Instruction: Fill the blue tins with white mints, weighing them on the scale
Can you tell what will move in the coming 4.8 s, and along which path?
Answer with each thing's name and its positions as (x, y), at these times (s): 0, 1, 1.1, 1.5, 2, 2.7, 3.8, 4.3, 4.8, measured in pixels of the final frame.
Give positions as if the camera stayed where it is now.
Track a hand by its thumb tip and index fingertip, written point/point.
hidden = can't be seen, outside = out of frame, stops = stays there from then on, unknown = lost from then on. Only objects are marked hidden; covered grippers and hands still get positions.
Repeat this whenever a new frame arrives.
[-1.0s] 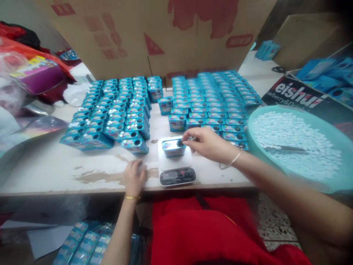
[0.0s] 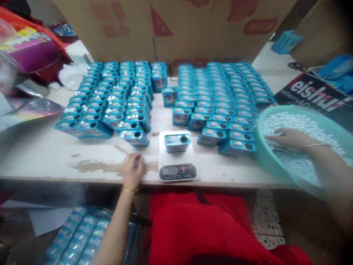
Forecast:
blue mint tin: (177, 142) (177, 142) (177, 142) (177, 142) (177, 142) (177, 142) (161, 87) (169, 90) (169, 90)
blue mint tin: (159, 81) (159, 81) (159, 81) (159, 81) (159, 81) (159, 81) (159, 81) (159, 77) (159, 69)
handful of white mints: hidden (206, 130) (206, 130) (208, 132) (209, 135) (211, 163) (217, 162) hidden hidden
left hand: (142, 158)/(143, 157) (142, 158)/(142, 156) (142, 159)/(142, 157) (142, 158)/(142, 156) (142, 158)/(142, 156) (143, 158)/(142, 157) (161, 95)/(159, 85) (161, 78)/(161, 74) (158, 67)/(154, 67)
right hand: (269, 133)/(277, 131) (199, 123)/(200, 127) (186, 127)/(185, 132) (179, 133)/(178, 137) (199, 124)/(196, 127) (206, 161)/(204, 163) (211, 156)/(205, 164) unknown

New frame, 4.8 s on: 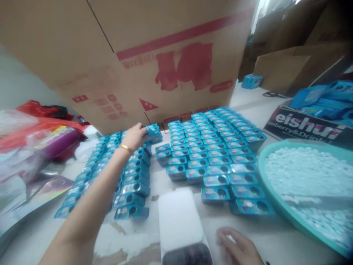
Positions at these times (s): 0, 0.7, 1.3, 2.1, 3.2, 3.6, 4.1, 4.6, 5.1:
blue mint tin: (152, 134) (177, 214) (176, 217) stops
handful of white mints: hidden (242, 262) (213, 237) hidden hidden hidden hidden hidden hidden
left hand: (149, 137)/(147, 136) (182, 228)/(179, 202) (149, 244)/(148, 236) (149, 253)/(146, 238) (148, 255)/(145, 244) (149, 255)/(146, 246) stops
right hand: (218, 230)/(218, 237) (236, 261)/(230, 254) (209, 240)/(208, 240) (211, 193)/(208, 188) (279, 181)/(281, 177) (181, 215)/(178, 219) (265, 164)/(266, 159) (297, 175)/(296, 173) (215, 196)/(214, 191)

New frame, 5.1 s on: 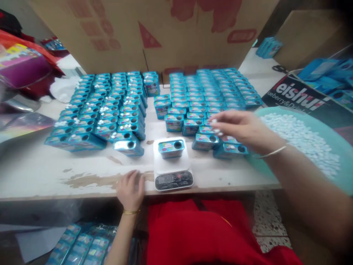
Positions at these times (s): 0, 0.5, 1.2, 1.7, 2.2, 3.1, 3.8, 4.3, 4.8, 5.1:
blue mint tin: (171, 149) (171, 149) (171, 149) (171, 149) (171, 149) (153, 75) (162, 93) stops
blue mint tin: (152, 86) (152, 86) (152, 86) (152, 86) (152, 86) hidden (152, 81) (167, 123) (170, 147) (170, 147)
handful of white mints: (215, 127) hidden hidden (204, 162) (180, 140) hidden hidden hidden (218, 182) (217, 176)
left hand: (142, 177)/(140, 172) (142, 177)/(140, 172) (142, 178)/(140, 173) (142, 178)/(140, 173) (142, 178)/(140, 173) (154, 81)/(154, 71) (153, 83)/(153, 83) (167, 122)/(166, 112) (162, 146)/(159, 135) (142, 169)/(141, 165)
right hand: (214, 127)/(212, 126) (182, 144)/(173, 133) (179, 144)/(171, 135) (201, 158)/(196, 155) (179, 141)/(175, 139) unknown

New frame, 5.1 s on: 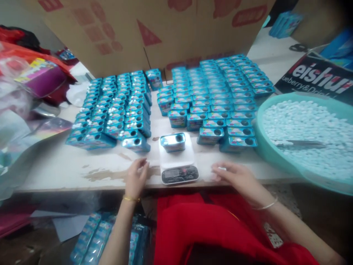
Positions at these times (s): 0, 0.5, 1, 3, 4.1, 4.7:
blue mint tin: (154, 79) (154, 79) (154, 79) (150, 64) (174, 144) (174, 144)
handful of white mints: (221, 169) hidden hidden (212, 163) hidden hidden
left hand: (148, 164)/(147, 160) (149, 166)/(149, 163) (157, 161)/(153, 150) (151, 73)/(147, 68) (147, 165)/(146, 162) (148, 165)/(147, 159)
right hand: (213, 169)/(212, 170) (177, 137)/(175, 139) (187, 141)/(188, 144) (208, 162)/(207, 168) (208, 159)/(208, 161) (177, 137)/(173, 137)

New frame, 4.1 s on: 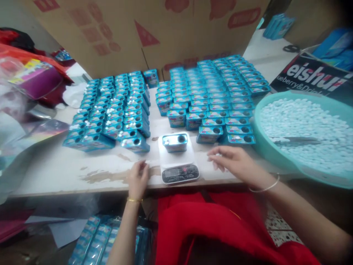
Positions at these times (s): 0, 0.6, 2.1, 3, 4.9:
right hand: (209, 157)/(208, 158) (178, 136)/(174, 136) (204, 113)/(204, 112) (193, 125)/(194, 132) (288, 117)/(291, 117)

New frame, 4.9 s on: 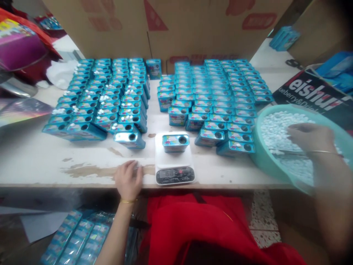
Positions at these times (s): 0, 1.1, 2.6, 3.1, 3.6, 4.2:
blue mint tin: (175, 143) (175, 143) (160, 63) (167, 72) stops
blue mint tin: (154, 68) (154, 68) hidden (150, 67) (148, 44) (173, 142)
left hand: (141, 167)/(138, 162) (141, 168)/(138, 163) (161, 64)/(163, 57) (156, 66)/(155, 57) (153, 46)/(150, 35) (179, 147)/(178, 133)
right hand: (287, 131)/(291, 131) (210, 150)/(206, 152) unknown

